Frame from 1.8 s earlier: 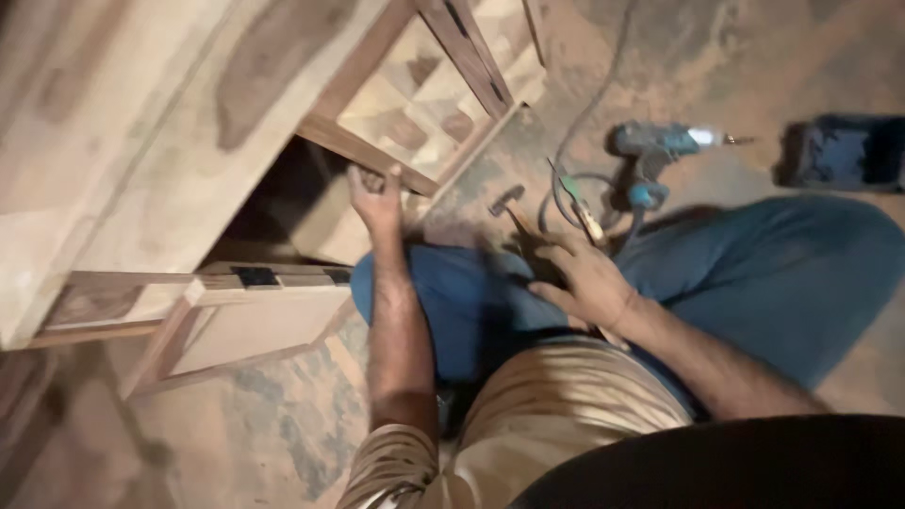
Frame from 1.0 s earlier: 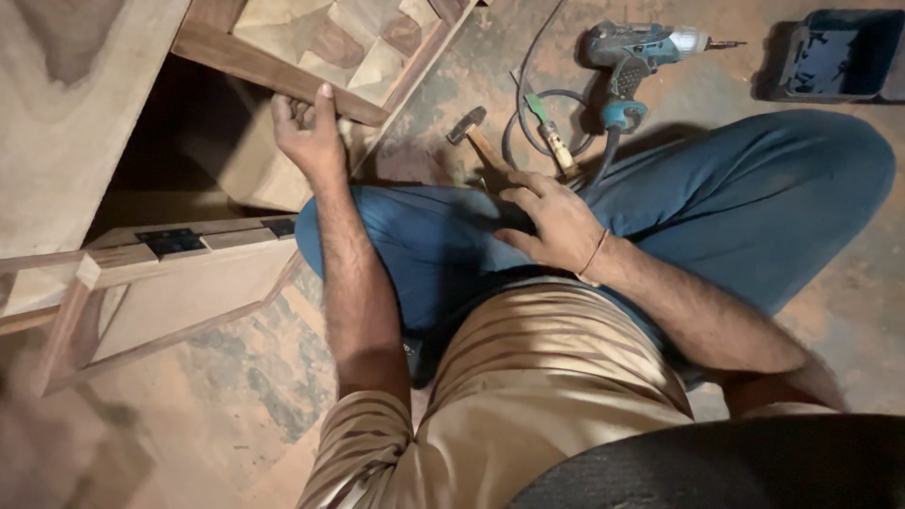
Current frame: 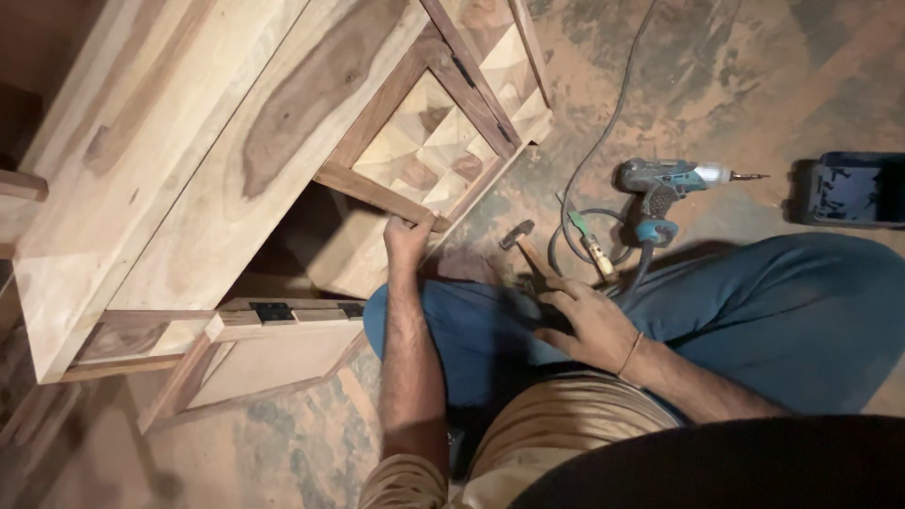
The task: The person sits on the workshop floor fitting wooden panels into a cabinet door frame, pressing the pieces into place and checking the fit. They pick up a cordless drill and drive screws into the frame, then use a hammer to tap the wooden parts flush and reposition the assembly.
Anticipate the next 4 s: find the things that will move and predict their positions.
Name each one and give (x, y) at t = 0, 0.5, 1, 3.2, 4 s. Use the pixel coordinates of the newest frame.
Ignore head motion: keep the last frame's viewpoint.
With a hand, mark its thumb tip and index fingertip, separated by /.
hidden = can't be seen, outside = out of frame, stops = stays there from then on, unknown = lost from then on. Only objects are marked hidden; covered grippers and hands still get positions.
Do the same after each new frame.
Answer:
wooden cabinet door with faceted panel: (420, 134) (412, 132) (404, 116) hidden outside
wooden-handled hammer: (542, 269) (534, 265) (526, 256) (545, 280) (533, 66)
left hand: (435, 212)/(421, 211) (419, 199)/(404, 194) (386, 181)/(371, 178) unknown
right hand: (540, 336)/(542, 297) (530, 325)/(533, 285) (521, 318)/(523, 279) (547, 203)/(559, 174) (593, 109)/(591, 84)

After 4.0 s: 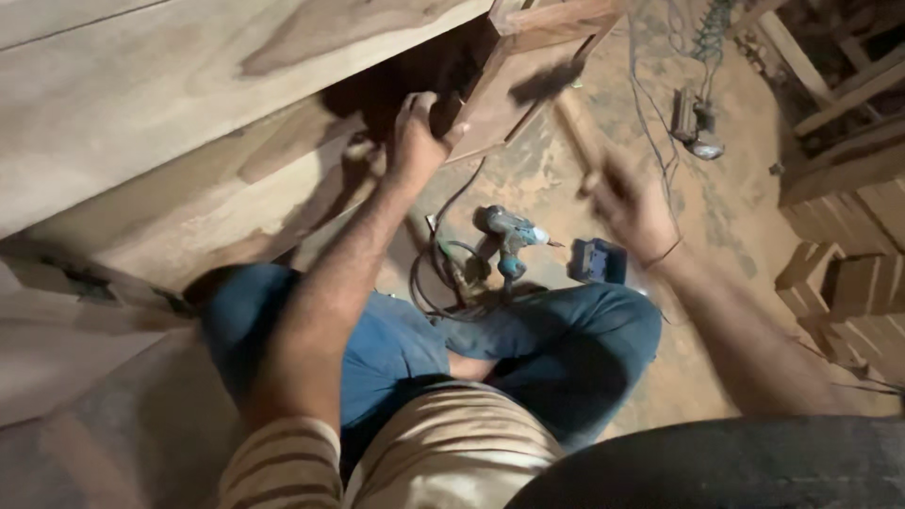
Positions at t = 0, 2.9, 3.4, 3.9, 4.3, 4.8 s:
wooden cabinet door with faceted panel: (526, 78) (452, 143) stops
wooden-handled hammer: (583, 139) (555, 244) stops
teal and silver power drill: (512, 233) (516, 233) (538, 249) (561, 266) (491, 238) (394, 229)
left hand: (462, 123)/(435, 98) (463, 237)/(453, 222) unknown
right hand: (588, 188)/(586, 169) (489, 255)/(522, 237) unknown

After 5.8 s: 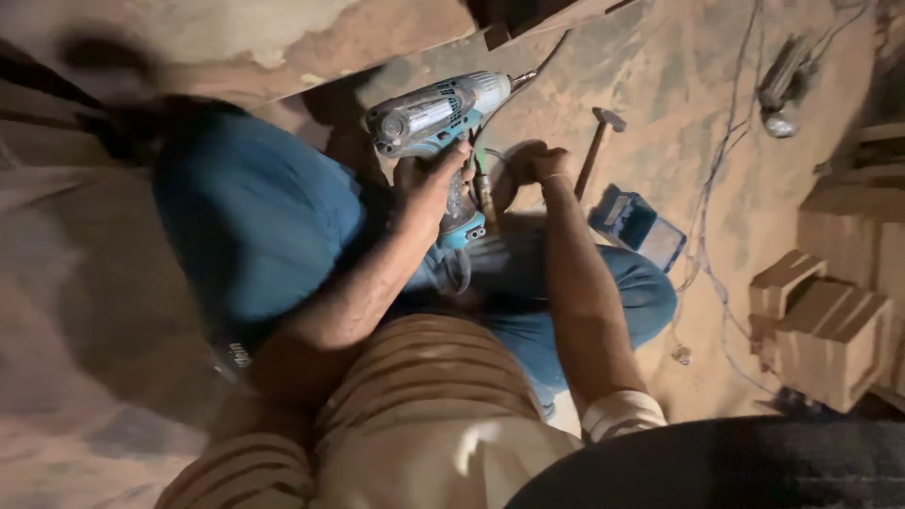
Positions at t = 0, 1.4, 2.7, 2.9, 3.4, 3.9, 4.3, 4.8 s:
teal and silver power drill: (438, 122) (438, 120) (392, 58) (390, 53) (392, 50) (398, 51) (399, 52) (405, 56)
left hand: (466, 148)/(462, 145) (466, 148)/(459, 142) (420, 84)/(411, 76) (418, 79)/(410, 66) (421, 76)/(416, 67) (423, 76)/(420, 70) (427, 77)/(421, 71) (431, 74)/(433, 76)
right hand: (524, 150)/(536, 150) (556, 62)/(544, 58) outside outside outside outside outside outside

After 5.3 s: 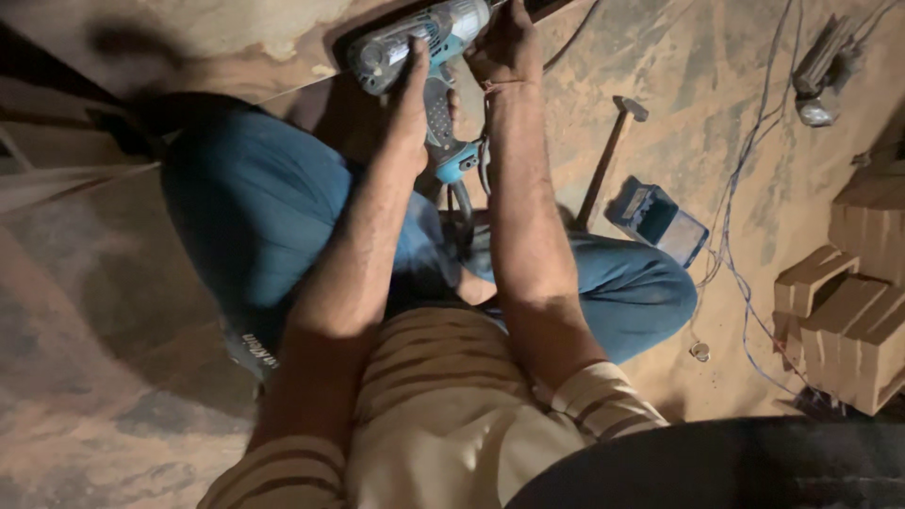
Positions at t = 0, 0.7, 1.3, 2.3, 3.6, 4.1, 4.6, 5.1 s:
wooden cabinet door with faceted panel: (549, 9) (549, 9) (549, 9) (549, 9) (549, 9) (564, 68) (582, 138) outside
teal and silver power drill: (421, 49) (417, 43) (415, 42) (414, 40) (464, 123) (536, 206) (512, 226) (514, 232)
chisel with green collar: hidden (494, 133) (492, 135) (492, 127) (499, 175) stops
left hand: (419, 44)/(446, 70) (437, 52)/(448, 77) (439, 48)/(448, 71) (450, 61)/(449, 68) (488, 140)/(486, 148) (543, 214)/(532, 236) (513, 241)/(510, 259) (476, 210)/(484, 224)
right hand: outside (501, 108)/(482, 117) (499, 105)/(451, 111) (494, 114)/(457, 125) (761, 10)/outside unknown

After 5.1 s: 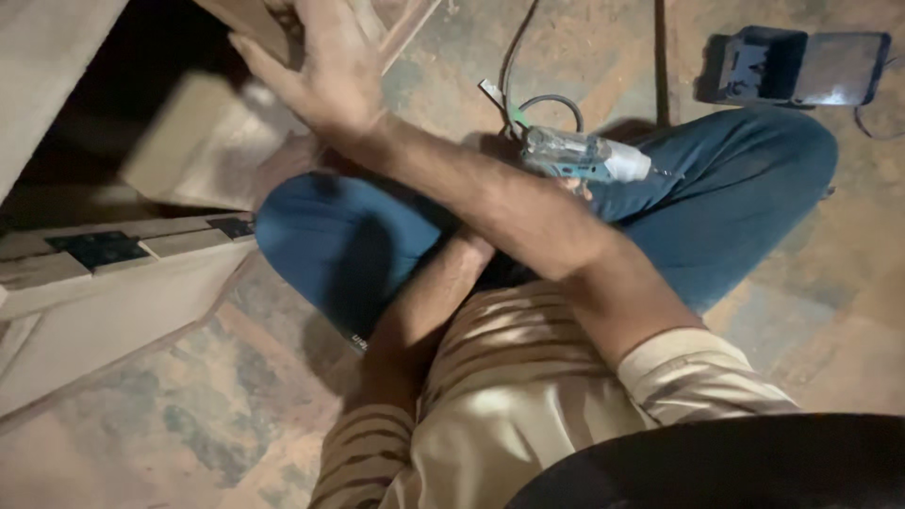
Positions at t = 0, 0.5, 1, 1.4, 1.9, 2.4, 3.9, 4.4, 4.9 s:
wooden cabinet door with faceted panel: (290, 21) (281, 24) (273, 19) outside outside (473, 63) hidden outside outside
teal and silver power drill: (577, 158) (570, 146) (563, 142) (561, 141) (560, 136) (564, 157) (399, 68) (405, 53) (412, 51)
left hand: (524, 156)/(544, 166) (542, 169)/(556, 184) (547, 175)/(557, 189) (546, 176)/(554, 189) (546, 162)/(552, 174) (583, 157)/(587, 172) (417, 66)/(440, 68) (433, 49)/(440, 52) (443, 51)/(448, 55)
right hand: (242, 41)/outside (250, 46)/(281, 12) (270, 66)/(302, 22) (267, 55)/(298, 14) (288, 69)/(317, 25) (566, 68)/(578, 25) unknown

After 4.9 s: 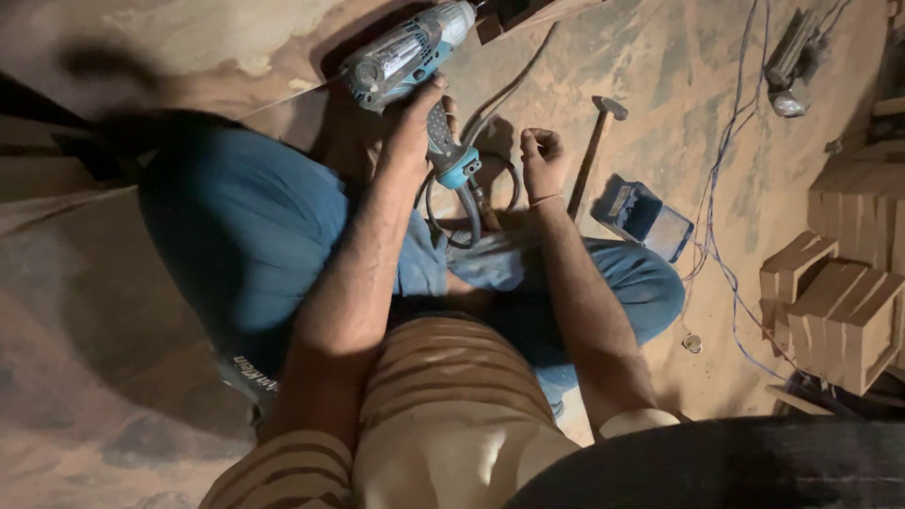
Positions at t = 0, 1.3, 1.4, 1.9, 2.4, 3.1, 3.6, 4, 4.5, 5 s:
right hand: (523, 122)/(525, 125) (517, 123)/(518, 125) (516, 121)/(517, 124) (507, 121)/(509, 125) (501, 122)/(503, 124) outside outside outside stops

